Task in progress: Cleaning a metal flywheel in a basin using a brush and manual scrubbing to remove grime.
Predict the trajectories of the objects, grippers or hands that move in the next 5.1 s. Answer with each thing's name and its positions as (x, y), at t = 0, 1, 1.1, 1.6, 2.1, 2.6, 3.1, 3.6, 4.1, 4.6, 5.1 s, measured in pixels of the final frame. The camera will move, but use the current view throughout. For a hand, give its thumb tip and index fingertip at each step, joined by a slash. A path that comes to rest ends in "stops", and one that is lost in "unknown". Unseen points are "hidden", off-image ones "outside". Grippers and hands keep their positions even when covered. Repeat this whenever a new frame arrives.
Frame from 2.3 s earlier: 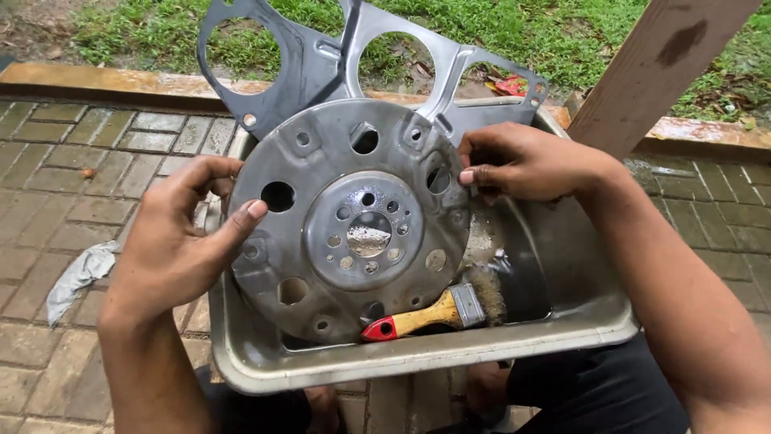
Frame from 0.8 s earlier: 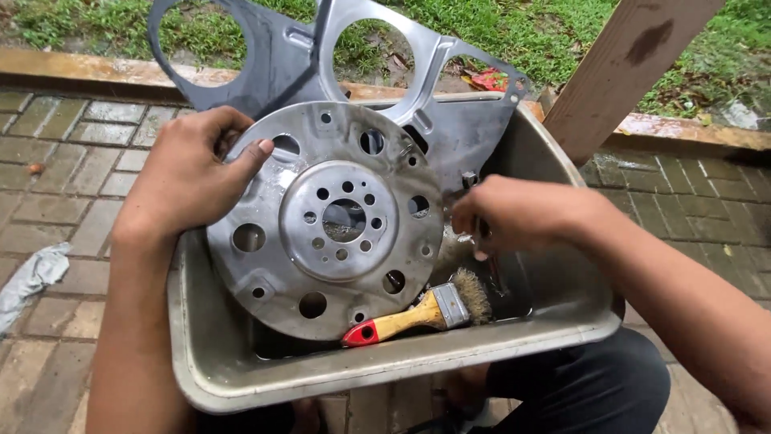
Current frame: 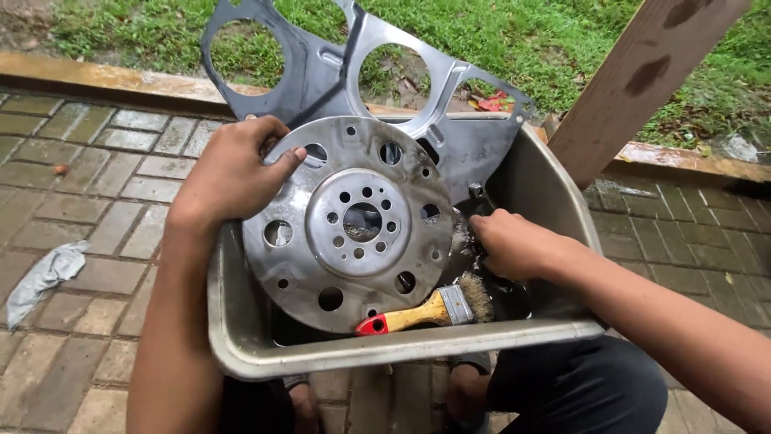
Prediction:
small dark scrubbing pad: hidden (419, 155) (402, 166) (406, 155) (401, 176) (403, 176) (402, 176) (393, 123) (371, 151) (372, 119) (365, 148)
right hand: (492, 260)/(487, 239) (435, 175)/(430, 166) (410, 178)/(403, 166) (420, 165)/(417, 155) (409, 186)/(407, 170) (416, 188)/(408, 186) (406, 187)/(404, 180) (405, 131)/(399, 130) (373, 147)/(349, 144) (387, 125)/(375, 112) (383, 153)/(366, 145)

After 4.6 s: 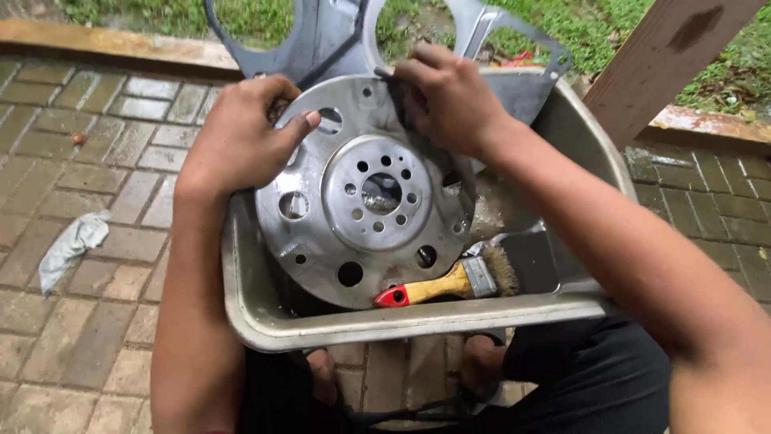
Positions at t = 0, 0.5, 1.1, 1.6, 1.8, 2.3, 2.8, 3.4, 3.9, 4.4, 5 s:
round metal flywheel with holes: (367, 193) (367, 195) (366, 194) (366, 194) (366, 195) (366, 194) (366, 192) (367, 192) (378, 240) (389, 335) (394, 342)
small dark scrubbing pad: (390, 80) (383, 113) (392, 91) (376, 134) (395, 107) (378, 132) (387, 117) (387, 116) (400, 163) (415, 242) (417, 251)
left hand: (321, 117)/(305, 109) (321, 119)/(304, 107) (321, 119)/(303, 110) (320, 119)/(301, 108) (320, 119)/(302, 112) (318, 119)/(301, 114) (319, 117)/(300, 120) (321, 118)/(302, 114) (329, 169)/(310, 153) (329, 257)/(323, 238) (336, 261)/(324, 248)
right hand: (407, 87)/(394, 72) (403, 118)/(384, 109) (409, 101)/(400, 86) (391, 145)/(378, 135) (407, 118)/(397, 105) (398, 139)/(382, 136) (400, 124)/(395, 116) (401, 124)/(396, 116) (412, 170)/(402, 158) (441, 262)/(412, 237) (431, 266)/(427, 252)

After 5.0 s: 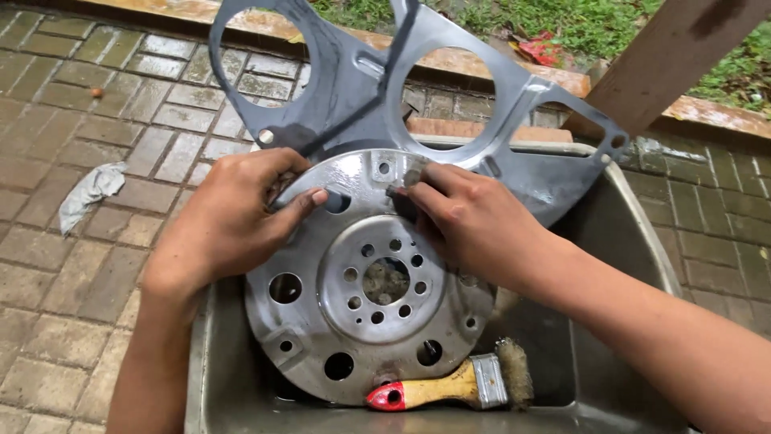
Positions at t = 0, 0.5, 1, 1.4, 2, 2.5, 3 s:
round metal flywheel with holes: (372, 278) (369, 274) (367, 264) (368, 275) (371, 271) (373, 250) (372, 254)
left hand: (324, 201)/(314, 190) (323, 198)/(310, 184) (323, 195)/(312, 174) (321, 205)/(311, 190) (318, 193)/(297, 186) (323, 174)/(303, 168) (325, 177)/(304, 179)
right hand: (410, 211)/(407, 198) (428, 211)/(408, 191) (416, 211)/(408, 190) (418, 217)/(404, 195) (420, 202)/(410, 201) (424, 188)/(413, 189) (415, 195)/(414, 196)

